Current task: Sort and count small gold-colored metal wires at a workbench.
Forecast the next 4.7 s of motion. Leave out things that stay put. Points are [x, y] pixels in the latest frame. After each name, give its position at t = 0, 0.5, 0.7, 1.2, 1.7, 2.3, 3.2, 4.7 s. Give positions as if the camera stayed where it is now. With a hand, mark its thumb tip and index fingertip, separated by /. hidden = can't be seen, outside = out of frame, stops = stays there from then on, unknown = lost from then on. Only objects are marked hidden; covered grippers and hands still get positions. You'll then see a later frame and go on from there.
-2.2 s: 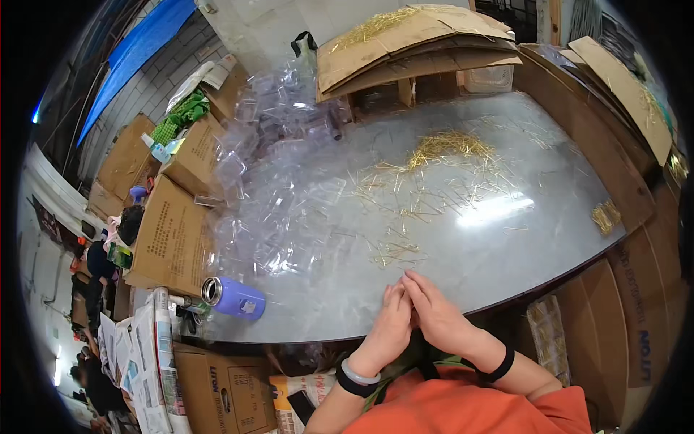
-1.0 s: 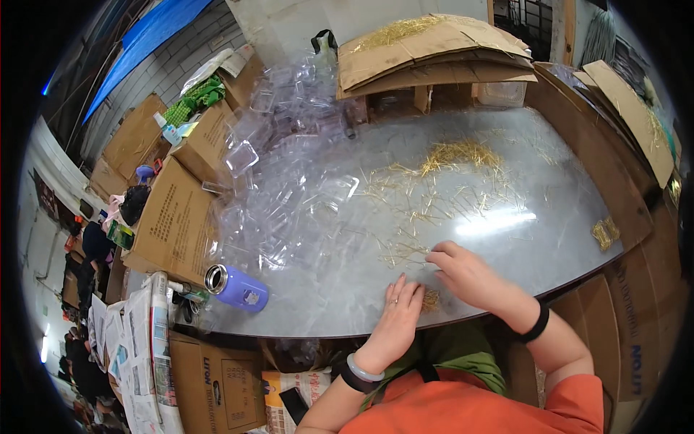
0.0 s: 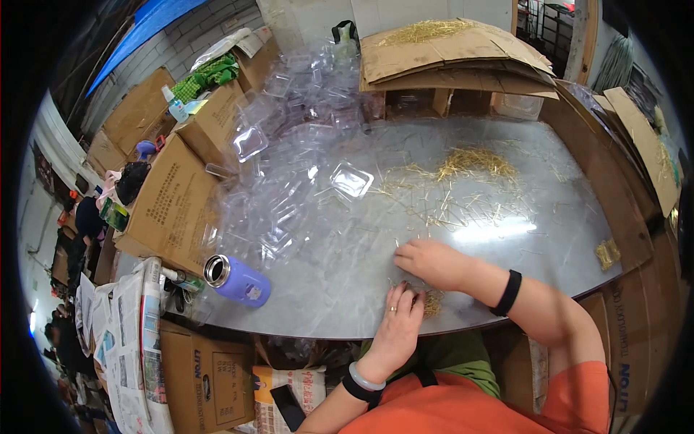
bundle of gold wires: [430, 303] [428, 301] [424, 303] [423, 301] [433, 300] [413, 307] [417, 307] [431, 303]
left hand: [414, 316]/[422, 292] [418, 314]/[417, 283] [414, 314]/[407, 278] [413, 312]/[412, 281] [420, 314]/[423, 288] [409, 318]/[398, 277] [412, 317]/[410, 276] [417, 316]/[423, 290]
right hand: [415, 272]/[401, 263] [436, 265]/[438, 254] [422, 282]/[414, 274] [430, 293]/[420, 289] [447, 310]/[448, 302] [422, 320]/[421, 287] [421, 319]/[423, 287] [432, 330]/[442, 289]

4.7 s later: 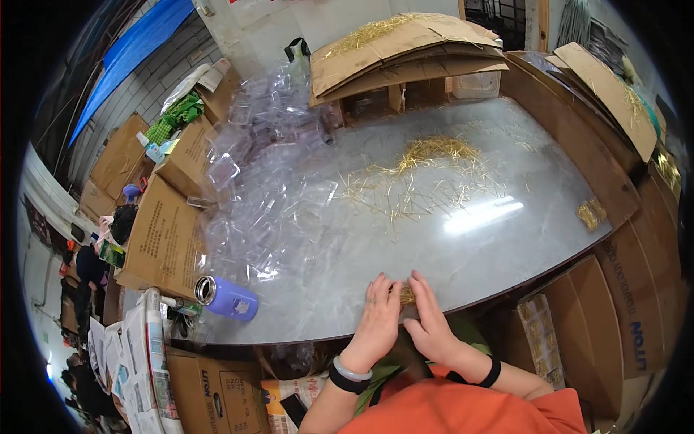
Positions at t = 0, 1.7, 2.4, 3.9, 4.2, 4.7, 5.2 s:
bundle of gold wires: [407, 294] [415, 284] [415, 284] [389, 315] [396, 311] [408, 307] [406, 307]
small clear plastic box: hidden [340, 272] [357, 292] [391, 318] [397, 316] [408, 308] [407, 307]
left hand: [396, 309]/[397, 282] [337, 264]/[338, 267] [346, 291]/[343, 289] [378, 298]/[389, 296] [393, 315]/[384, 296] [409, 327]/[393, 297] [406, 328]/[396, 295]
right hand: [412, 320]/[414, 279] [428, 289]/[424, 273] [428, 289]/[424, 273] [407, 317]/[394, 304] [407, 315]/[400, 297] [418, 317]/[416, 285] [419, 310]/[422, 288]

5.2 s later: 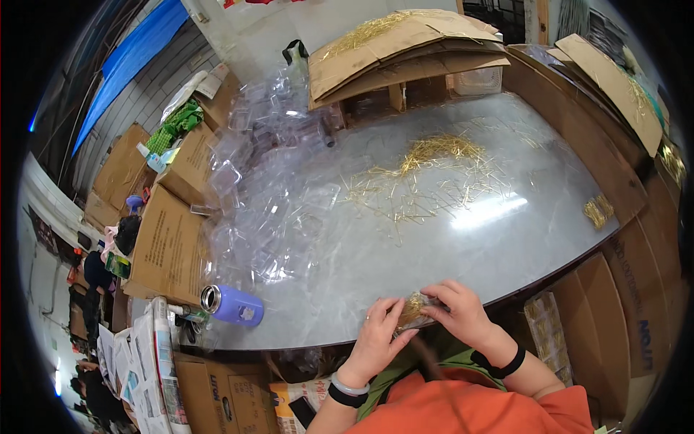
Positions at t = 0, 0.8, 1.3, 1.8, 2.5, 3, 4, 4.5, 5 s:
bundle of gold wires: [411, 311] [416, 312] [414, 313] [410, 309] [399, 320] [399, 316] [396, 317] [397, 309] [391, 314]
small clear plastic box: [412, 311] [418, 311] [416, 313] [410, 310] [399, 322] [399, 317] [396, 319] [397, 311] [390, 314]
left hand: [412, 332]/[401, 299] [412, 331]/[402, 302] [412, 330]/[401, 303] [412, 330]/[402, 303] [408, 333]/[397, 307] [408, 332]/[390, 301] [375, 320]/[372, 316] [379, 315]/[380, 308] [364, 319]/[366, 308]
right hand: [424, 314]/[427, 292] [426, 300]/[421, 284] [421, 303]/[420, 292] [422, 317]/[427, 307] [411, 324]/[408, 306] [408, 325]/[407, 294] [409, 306]/[409, 294] [395, 333]/[408, 287] [389, 334]/[392, 302]

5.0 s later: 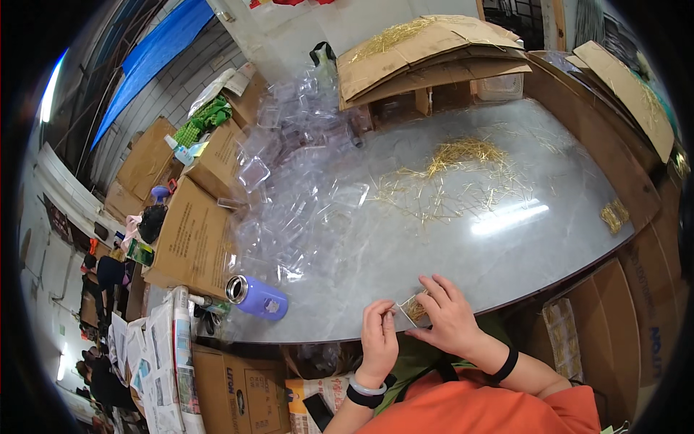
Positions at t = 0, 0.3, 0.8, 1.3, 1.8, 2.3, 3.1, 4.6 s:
bundle of gold wires: [415, 310] [418, 313] [416, 315] [417, 314] [419, 316] [422, 296] [431, 293] [400, 287]
small clear plastic box: [414, 310] [415, 311] [415, 314] [416, 313] [419, 316] [422, 297] [431, 293] [400, 287]
left hand: [389, 314]/[392, 304] [394, 313]/[394, 302] [398, 304]/[396, 294] [398, 306]/[394, 303] [408, 306]/[395, 305] [417, 310]/[411, 288] [425, 310]/[421, 285] [399, 309]/[394, 288]
right hand: [412, 331]/[417, 298] [413, 325]/[422, 297] [412, 327]/[421, 298] [413, 326]/[421, 298] [414, 325]/[423, 299] [423, 321]/[429, 276] [437, 298]/[438, 280] [488, 183]/[479, 173]

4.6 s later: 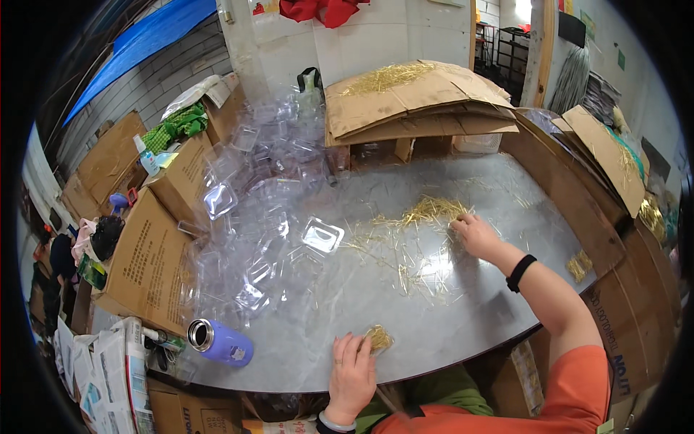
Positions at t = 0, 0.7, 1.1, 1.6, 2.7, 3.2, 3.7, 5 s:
bundle of gold wires: [376, 340] [374, 340] [374, 341] [376, 342] [354, 328] stops
small clear plastic box: [376, 340] [374, 340] [374, 341] [376, 342] [354, 328] stops
small bunch of gold wires: [455, 225] [456, 277] [428, 276] [433, 313] [424, 327] [423, 339] [435, 337] [419, 338]
left hand: [373, 360]/[368, 340] [367, 360]/[363, 342] [373, 358]/[368, 340] [373, 357]/[367, 337] [412, 358]/[391, 332] [414, 361]/[400, 327] [421, 353]/[425, 325] [412, 352]/[414, 324]
right hand: [460, 236]/[451, 226] [443, 295]/[448, 262] [410, 290]/[411, 259] [427, 330]/[424, 297] [424, 349]/[425, 306] [437, 349]/[431, 326] [443, 348]/[441, 322] [430, 351]/[424, 329]

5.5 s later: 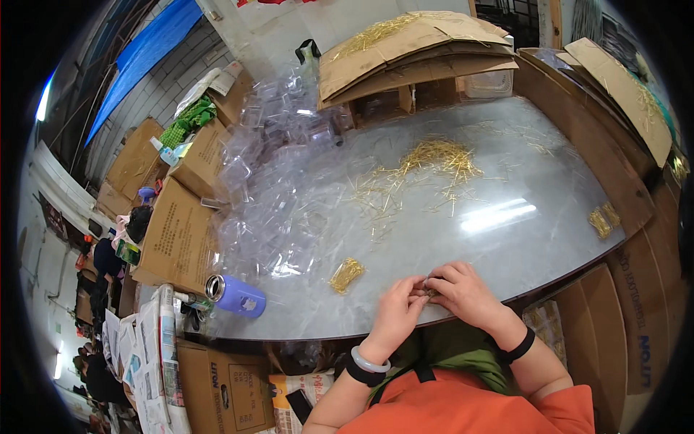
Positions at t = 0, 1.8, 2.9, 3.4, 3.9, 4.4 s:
small bunch of gold wires: [427, 291] [443, 288] stops
left hand: [425, 300]/[421, 280] [436, 303]/[431, 279] [438, 303]/[438, 278] [427, 297]/[429, 274] [420, 294]/[422, 269] [429, 313]/[427, 279]
right hand: [433, 304]/[429, 283] [461, 306]/[458, 299] [462, 306]/[464, 297] [447, 301]/[443, 279] [428, 324]/[443, 278] [443, 305]/[450, 271]

